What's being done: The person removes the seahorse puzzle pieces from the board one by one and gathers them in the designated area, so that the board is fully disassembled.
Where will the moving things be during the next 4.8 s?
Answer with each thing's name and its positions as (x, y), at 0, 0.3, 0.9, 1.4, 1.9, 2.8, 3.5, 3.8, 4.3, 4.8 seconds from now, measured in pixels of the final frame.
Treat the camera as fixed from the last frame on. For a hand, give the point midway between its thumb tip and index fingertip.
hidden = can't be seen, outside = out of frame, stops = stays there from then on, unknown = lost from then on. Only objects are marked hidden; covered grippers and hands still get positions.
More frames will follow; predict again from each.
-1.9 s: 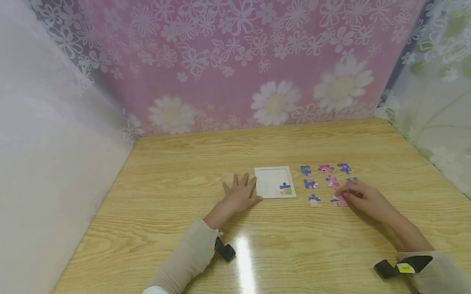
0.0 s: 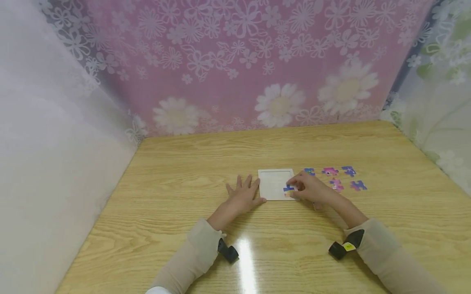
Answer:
blue, green and peach puzzle piece: (289, 191) (289, 191) (289, 191) (290, 190) (292, 187) (325, 184) (345, 191) (355, 192) (369, 193) (371, 198)
right hand: (294, 189) (294, 189) (294, 188) (295, 187) (299, 182) (329, 180) (351, 187) (360, 187) (374, 188) (377, 193)

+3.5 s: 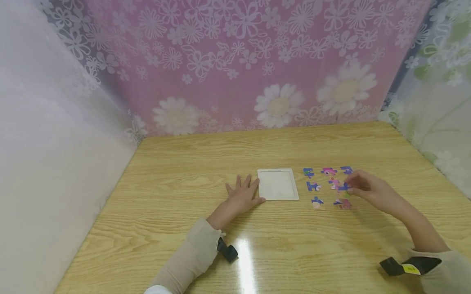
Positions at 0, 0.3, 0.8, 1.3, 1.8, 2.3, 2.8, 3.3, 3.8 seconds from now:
blue, green and peach puzzle piece: (344, 190) (353, 191) (367, 193) (369, 198) (364, 199) stops
right hand: (350, 186) (358, 187) (372, 188) (375, 192) (369, 194) stops

